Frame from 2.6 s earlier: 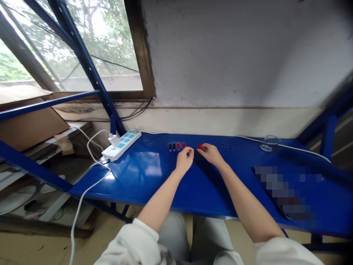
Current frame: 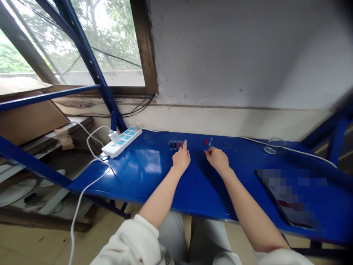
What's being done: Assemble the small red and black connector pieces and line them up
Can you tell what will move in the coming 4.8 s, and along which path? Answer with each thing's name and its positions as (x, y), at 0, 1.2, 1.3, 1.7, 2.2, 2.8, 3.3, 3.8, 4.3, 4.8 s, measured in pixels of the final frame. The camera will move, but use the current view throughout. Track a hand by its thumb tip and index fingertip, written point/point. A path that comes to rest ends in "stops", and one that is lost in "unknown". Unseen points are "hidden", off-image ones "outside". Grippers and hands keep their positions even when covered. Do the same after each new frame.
red connector piece: hidden (188, 148) (188, 149) (194, 154) (194, 153) (206, 150) (208, 146) stops
clear plastic cap: hidden (193, 153) (193, 153) (193, 147) hidden hidden hidden hidden (211, 147) (211, 145)
left hand: (188, 151)/(186, 140) (185, 142)/(186, 146) (185, 142)/(186, 146) (194, 146)/(194, 150) (192, 149)/(193, 150) (192, 153)/(193, 151) (194, 155)/(196, 153) (195, 155)/(198, 153) stops
right hand: (207, 151)/(209, 154) (194, 153)/(197, 154) (194, 153)/(198, 154) (195, 151)/(196, 152) (192, 157)/(194, 156) (204, 151)/(205, 152) (208, 147)/(208, 149) (206, 146)/(207, 148) (212, 148)/(212, 147) (209, 147)/(210, 148)

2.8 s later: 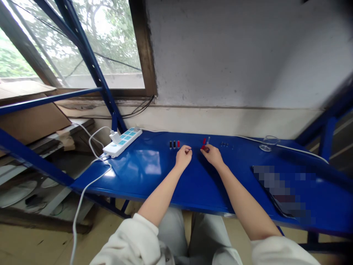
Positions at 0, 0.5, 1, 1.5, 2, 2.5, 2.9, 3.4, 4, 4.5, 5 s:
red connector piece: (178, 144) (178, 144) (178, 144) (178, 144) (178, 144) (178, 144) (179, 145) (181, 146) (194, 146) (188, 146) (189, 145)
left hand: (190, 151)/(192, 149) (192, 153)/(194, 151) (193, 153)/(196, 151) (194, 154)/(196, 152) (194, 154)/(197, 153) (190, 152)/(192, 149) (181, 150)/(177, 137) (181, 146)/(183, 144) (190, 145)/(191, 146) (184, 141)/(187, 149) (192, 145)/(191, 145)
right hand: (202, 150)/(203, 151) (205, 146)/(206, 148) (204, 145)/(205, 147) (209, 147)/(209, 146) (206, 146)/(207, 147) (206, 146)/(208, 146) (208, 148)/(210, 150) (197, 149)/(200, 154) (199, 142)/(199, 152) (195, 145)/(194, 150) (195, 148)/(193, 146)

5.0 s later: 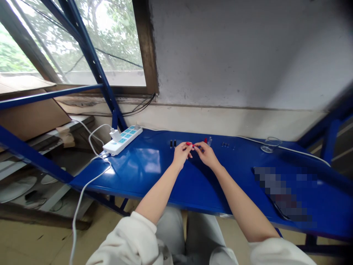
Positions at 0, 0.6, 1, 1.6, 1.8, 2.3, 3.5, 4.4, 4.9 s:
red connector piece: (190, 144) (191, 146) (197, 151) (203, 153) (204, 147) stops
black connector piece: (175, 144) (175, 144) (175, 144) (175, 144) (175, 144) (175, 144) (182, 145) (192, 146) (189, 146)
clear plastic cap: (195, 146) (210, 149) (210, 148) (209, 148) (210, 148) stops
clear plastic cap: hidden hidden hidden hidden hidden hidden (186, 146) (191, 147) (194, 147)
left hand: (193, 144)/(192, 144) (195, 148)/(193, 148) (200, 155)/(197, 154) (206, 156)/(205, 154) (206, 149)/(205, 149) (206, 148)/(204, 149) (182, 144)/(185, 142) (189, 143)/(190, 145) (186, 142)/(187, 149)
right hand: (196, 148)/(194, 146) (211, 150)/(211, 149) (210, 149)/(211, 150) (209, 150)/(210, 150) (210, 150)/(210, 150) (211, 152)/(213, 151) (198, 148)/(199, 154) (198, 144)/(198, 151) (196, 145)/(195, 152)

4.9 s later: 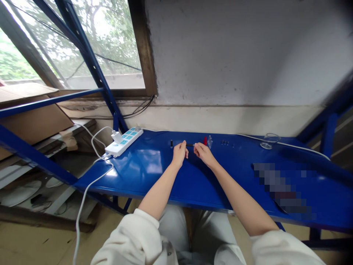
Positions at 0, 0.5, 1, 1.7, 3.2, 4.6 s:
black connector piece: (189, 145) (186, 145) (188, 143) (191, 148) (204, 147) (205, 147)
black connector piece: (172, 144) (172, 144) (172, 144) (172, 144) (172, 144) (186, 146)
clear plastic cap: (194, 146) (191, 145) (194, 147) (214, 151) (210, 149) (211, 149)
left hand: (186, 141)/(187, 148) (183, 140)/(184, 148) (190, 143)/(191, 142) (194, 149)/(192, 148) (206, 151)/(204, 150) (182, 143)/(186, 144)
right hand: (195, 143)/(195, 151) (194, 145)/(192, 145) (195, 147)/(193, 146) (214, 152)/(214, 151) (209, 151)/(212, 152) (194, 144)/(192, 153)

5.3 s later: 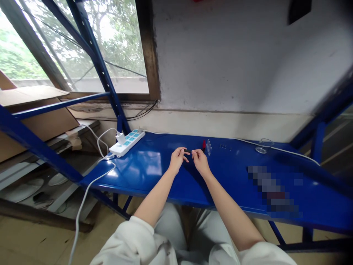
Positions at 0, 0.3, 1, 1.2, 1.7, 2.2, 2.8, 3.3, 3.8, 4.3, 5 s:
black connector piece: (187, 152) (186, 152) (184, 152) (183, 153) (181, 153) (181, 150) (192, 154) (202, 154) (204, 152) (199, 151) (197, 156)
clear plastic cap: hidden hidden (189, 153) (188, 153) (186, 154) (186, 154) (210, 157) (209, 156) (210, 157) (205, 159) (201, 158)
left hand: (184, 149)/(187, 149) (183, 148)/(185, 150) (181, 148)/(182, 156) (180, 148)/(181, 157) (178, 147)/(179, 156) (186, 148)/(186, 149) (196, 155)/(195, 155) (206, 157)/(203, 157) (205, 157)/(208, 153) (197, 151)/(195, 151) (200, 158)/(200, 156)
right hand: (194, 151)/(192, 155) (192, 152)/(191, 153) (192, 153)/(190, 155) (191, 154)/(189, 156) (188, 155)/(187, 154) (190, 155)/(187, 152) (210, 159)/(210, 159) (210, 159)/(210, 159) (210, 160)/(211, 160) (205, 161)/(206, 161) (202, 161)/(203, 161)

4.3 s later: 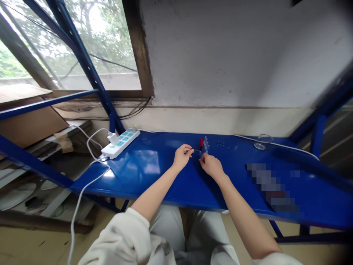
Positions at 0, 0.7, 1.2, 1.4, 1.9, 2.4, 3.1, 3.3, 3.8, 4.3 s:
black connector piece: (201, 148) (201, 148) (201, 148) (201, 148) (201, 148) (201, 148) (201, 148) (199, 149) (194, 151) (193, 148)
black connector piece: (195, 150) (193, 156) (192, 160) (191, 158) (166, 148) stops
clear plastic cap: (201, 158) (198, 157) (195, 160) hidden hidden hidden (167, 151) stops
left hand: (193, 150)/(192, 150) (196, 157)/(197, 155) (194, 162)/(195, 160) (194, 160)/(193, 160) (167, 151)/(166, 151) (169, 151)/(166, 152) (194, 156)/(195, 148) (198, 156)/(203, 144) (196, 151)/(196, 150) (195, 148)/(196, 148)
right hand: (202, 160)/(203, 160) (199, 160)/(199, 160) (196, 162)/(196, 162) (195, 162)/(195, 161) (196, 160)/(193, 159) (200, 158)/(199, 160) (206, 154)/(209, 153) (205, 153)/(208, 152) (205, 153)/(207, 153) (204, 154)/(205, 155)

